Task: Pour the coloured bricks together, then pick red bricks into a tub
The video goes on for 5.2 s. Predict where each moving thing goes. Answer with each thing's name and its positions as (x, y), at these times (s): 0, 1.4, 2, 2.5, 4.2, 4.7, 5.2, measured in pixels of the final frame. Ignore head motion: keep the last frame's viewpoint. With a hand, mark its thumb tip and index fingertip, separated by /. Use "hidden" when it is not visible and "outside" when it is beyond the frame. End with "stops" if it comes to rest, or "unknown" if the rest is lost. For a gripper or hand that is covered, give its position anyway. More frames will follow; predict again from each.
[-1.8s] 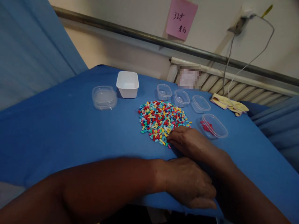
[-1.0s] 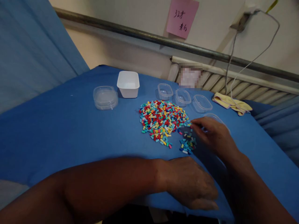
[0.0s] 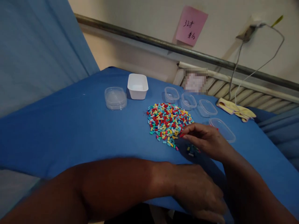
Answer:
pile of coloured bricks: (169, 121) (169, 121) (169, 121) (169, 121) (182, 120) (185, 125) (188, 127)
left hand: outside/(208, 215) outside/(212, 215) outside/(209, 217) outside/(208, 209) (187, 151)/(182, 129) (173, 166)/(172, 139) (184, 184)/(183, 153)
right hand: (184, 137)/(184, 136) (170, 135)/(166, 138) (168, 137)/(169, 142) (221, 124)/(220, 122) (199, 138)/(189, 137) (198, 140)/(193, 144) unknown

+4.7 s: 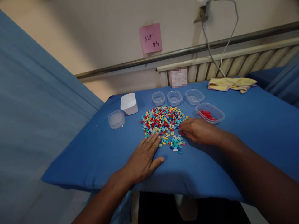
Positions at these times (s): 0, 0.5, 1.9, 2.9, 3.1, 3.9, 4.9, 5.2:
pile of coloured bricks: (164, 124) (163, 126) (155, 127) stops
small red brick: hidden hidden hidden (164, 131) (172, 125) hidden hidden hidden
left hand: (165, 160)/(163, 138) (173, 173)/(173, 148) (142, 108)/(146, 115) (144, 109)/(147, 117) stops

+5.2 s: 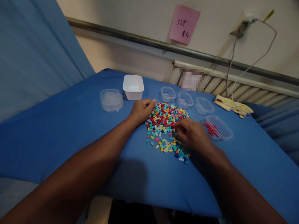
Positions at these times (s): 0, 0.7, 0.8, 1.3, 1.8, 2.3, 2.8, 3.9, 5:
pile of coloured bricks: (166, 126) (166, 126) (166, 126) (166, 126) (169, 121) (168, 120) (169, 125) (168, 129) (168, 129)
small red brick: (173, 125) (215, 117) (216, 116) hidden hidden hidden hidden hidden hidden
right hand: (180, 128)/(175, 127) (215, 120)/(214, 118) (214, 120)/(214, 118) (211, 117)/(209, 113) (170, 150)/(165, 131) (159, 156)/(158, 132) (173, 156)/(169, 135) (186, 128)/(183, 131) (207, 120)/(203, 117)

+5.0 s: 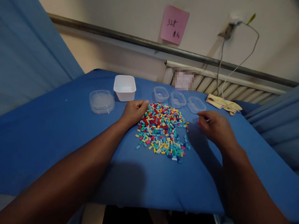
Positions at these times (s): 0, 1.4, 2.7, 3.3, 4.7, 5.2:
small red brick: hidden (168, 124) (195, 114) hidden hidden hidden
right hand: (198, 120)/(195, 116) (172, 128)/(167, 125) (196, 117)/(194, 115) (181, 126)/(175, 127) (190, 121)/(188, 120) (193, 120)/(190, 117)

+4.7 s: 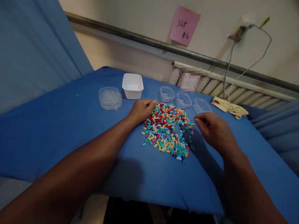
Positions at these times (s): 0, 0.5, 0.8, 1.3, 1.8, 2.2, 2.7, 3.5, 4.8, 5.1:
small red brick: hidden hidden hidden hidden hidden hidden hidden hidden (166, 123) (178, 119)
right hand: (196, 121)/(194, 121) (199, 121)/(196, 118) (169, 130)/(164, 129) (184, 130)/(178, 127) (175, 130)/(167, 130) (177, 131)/(170, 135) (214, 119)/(211, 116) (159, 138)/(155, 141) (169, 128)/(164, 126) (181, 123)/(176, 118)

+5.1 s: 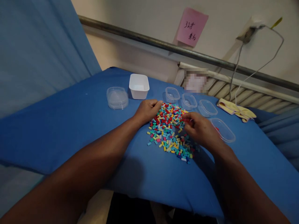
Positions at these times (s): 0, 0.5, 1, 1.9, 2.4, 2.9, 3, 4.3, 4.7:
left hand: (162, 102)/(157, 112) (163, 102)/(156, 112) (163, 102)/(157, 112) (163, 102)/(156, 112) (163, 102)/(156, 112) (163, 102)/(156, 112) (164, 103)/(157, 113) (174, 123)/(175, 124) (178, 124)/(177, 121)
right hand: (186, 124)/(181, 119) (208, 119)/(206, 117) (177, 127)/(174, 129) (182, 126)/(176, 127) (181, 130)/(176, 127) (179, 129)/(174, 130) (180, 129)/(174, 129) (178, 129)/(177, 130) (181, 129)/(180, 135)

